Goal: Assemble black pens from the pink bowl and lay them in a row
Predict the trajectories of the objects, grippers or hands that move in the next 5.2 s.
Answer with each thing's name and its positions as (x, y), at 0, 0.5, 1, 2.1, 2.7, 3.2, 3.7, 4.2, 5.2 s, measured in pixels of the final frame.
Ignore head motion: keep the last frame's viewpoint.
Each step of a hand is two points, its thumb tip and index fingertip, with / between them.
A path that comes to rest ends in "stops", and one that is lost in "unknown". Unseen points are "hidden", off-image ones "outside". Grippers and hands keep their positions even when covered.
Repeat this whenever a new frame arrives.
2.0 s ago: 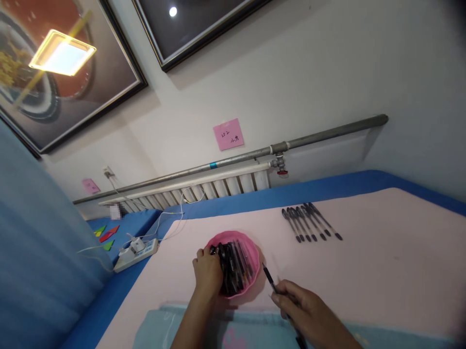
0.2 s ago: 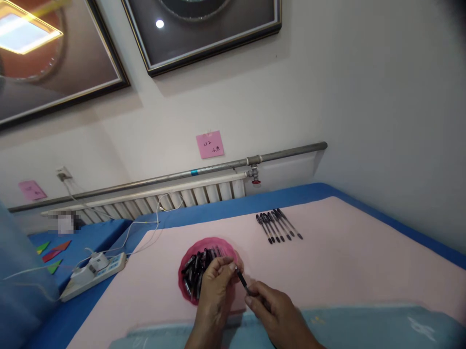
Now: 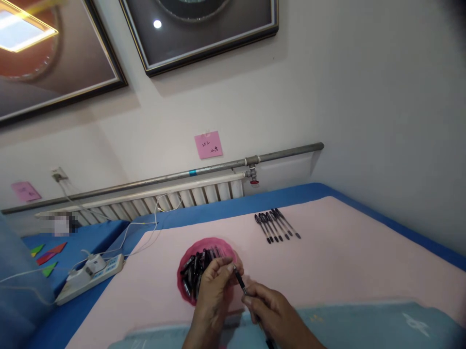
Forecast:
black gel pen: (251, 302) (250, 301) (251, 299) (250, 300) (250, 298) (262, 288) (262, 290) (249, 306) (310, 242)
black pen cap: hidden hidden hidden hidden hidden hidden hidden (218, 255) (301, 225)
left hand: (234, 262)/(230, 259) (233, 264)/(228, 258) (234, 263)/(233, 266) (233, 265)/(235, 265) (238, 268)/(236, 271) (178, 255)/(181, 250) (187, 256)/(188, 256) (221, 261)/(217, 260) (255, 281)/(252, 277)
right hand: (246, 296)/(250, 310) (244, 296)/(247, 307) (244, 294)/(246, 305) (244, 295)/(247, 308) (243, 294)/(251, 311) (253, 278)/(261, 294) (254, 278)/(258, 290) (243, 304)/(243, 311) (304, 237)/(304, 238)

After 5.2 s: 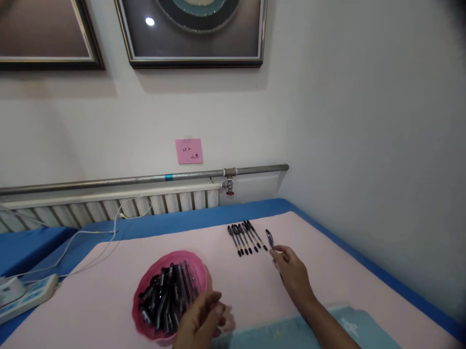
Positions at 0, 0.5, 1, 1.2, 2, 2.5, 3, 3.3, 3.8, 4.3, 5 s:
black gel pen: (276, 254) (264, 237) (259, 234) stops
black pen cap: (269, 238) (257, 225) (253, 224) stops
thin black ink refill: hidden hidden hidden hidden hidden (231, 273) (227, 282) (203, 313) (204, 311) (206, 307) (199, 301)
clear pen barrel: hidden hidden hidden hidden hidden hidden hidden (177, 272) (184, 276) (190, 278) (188, 284)
right hand: (271, 249)/(271, 250) (261, 229)/(263, 231) (271, 229)/(266, 232) (246, 253)/(242, 251) (224, 278)/(221, 285) (228, 269)/(226, 285) (226, 273)/(227, 290) (207, 314)/(209, 330) (207, 316)/(211, 332) (209, 312)/(210, 320) (215, 329)/(216, 329)

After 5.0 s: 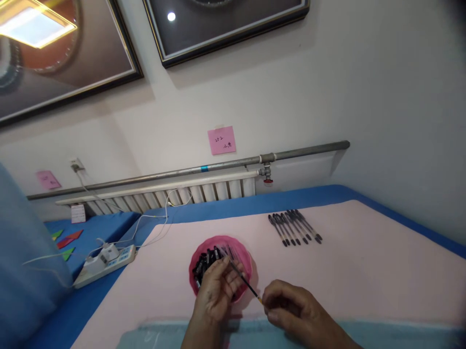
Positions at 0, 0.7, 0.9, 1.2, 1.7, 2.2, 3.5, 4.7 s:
thin black ink refill: (248, 284) (250, 279) (251, 279) (250, 277) (250, 276) (254, 285) (310, 255) (282, 279)
clear pen barrel: (235, 268) (246, 274) (249, 276) (247, 273) (245, 271) (236, 260) (268, 287) (272, 294)
left hand: (228, 257)/(227, 259) (245, 266)/(241, 270) (247, 267)/(243, 271) (246, 266)/(241, 270) (247, 262)/(243, 267) (240, 258)/(237, 261) (270, 283)/(270, 298) (276, 286)/(276, 301)
right hand: (269, 313)/(269, 313) (265, 294)/(272, 301) (264, 296)/(269, 303) (265, 294)/(269, 302) (262, 292)/(264, 303) (271, 307)/(269, 311) (298, 261)/(294, 264) (297, 255)/(288, 255)

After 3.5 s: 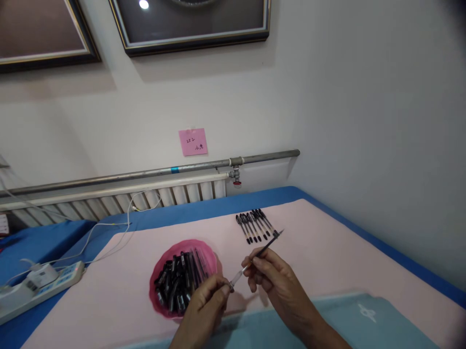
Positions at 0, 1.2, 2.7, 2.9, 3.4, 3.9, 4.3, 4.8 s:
thin black ink refill: (263, 250) (241, 276) (137, 255) (142, 250) (144, 250) stops
clear pen barrel: (228, 286) (231, 292) (142, 259) (147, 254) stops
left hand: (229, 282)/(230, 296) (234, 284)/(234, 298) (139, 251)/(141, 248) (143, 249)/(145, 246) (146, 249)/(147, 244) stops
right hand: (253, 257)/(250, 260) (253, 251)/(247, 252) (194, 263)/(190, 270) (196, 264)/(190, 273) (194, 268)/(189, 274) (194, 286)/(189, 287) (200, 272)/(193, 276) (205, 267)/(197, 271)

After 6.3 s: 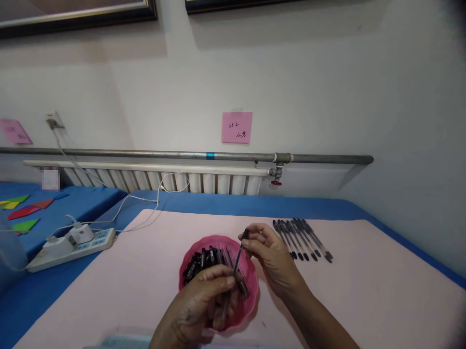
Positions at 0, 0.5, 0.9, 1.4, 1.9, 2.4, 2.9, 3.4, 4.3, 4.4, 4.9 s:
clear pen barrel: (233, 276) (232, 274) (230, 277) (225, 278) (193, 258) (165, 252) (173, 252) (177, 251) (214, 265) stops
black rubber pen grip: (245, 236) (242, 240) (236, 247) (228, 248) (189, 230) (151, 234) (160, 231) (169, 229) (218, 242) stops
left hand: (234, 279)/(236, 279) (234, 275)/(235, 276) (234, 271)/(235, 272) (229, 266)/(229, 268) (193, 246)/(196, 242) (164, 241)/(165, 238) (172, 239)/(173, 238) (178, 239)/(183, 238) (218, 258)/(222, 258) stops
right hand: (244, 239)/(249, 230) (240, 240)/(240, 236) (235, 240)/(234, 247) (224, 250)/(227, 265) (245, 239)/(241, 239) (217, 279)/(204, 282) (207, 256)/(206, 264) (207, 251)/(203, 260) (222, 222)/(220, 219) (220, 224)/(218, 220) (218, 228)/(219, 222)

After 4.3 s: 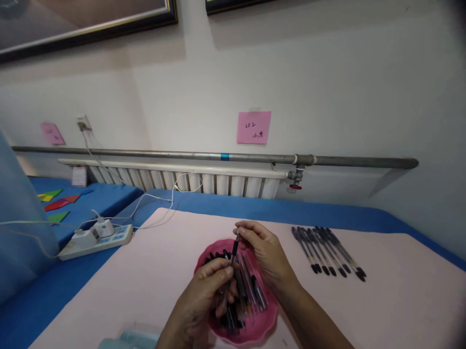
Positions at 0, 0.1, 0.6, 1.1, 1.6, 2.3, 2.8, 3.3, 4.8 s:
clear pen barrel: (230, 272) (229, 272) (228, 273) (234, 273) (234, 270) (232, 274) (231, 272) (229, 271) (187, 251)
black rubber pen grip: (235, 248) (234, 248) (232, 247) (238, 250) (237, 247) (237, 250) (236, 248) (235, 249) (169, 239)
left hand: (235, 265)/(238, 265) (235, 263)/(238, 264) (236, 263)/(239, 266) (240, 265)/(245, 269) (240, 263)/(243, 266) (239, 264)/(241, 265) (238, 264)/(241, 265) (237, 265)/(240, 266) (187, 244)/(185, 243)
right hand: (239, 227)/(236, 224) (237, 229)/(235, 225) (235, 233)/(236, 226) (236, 233)/(241, 245) (239, 232)/(237, 235) (236, 235)/(235, 236) (238, 236)/(234, 233) (236, 236)/(236, 240) (255, 261)/(250, 264)

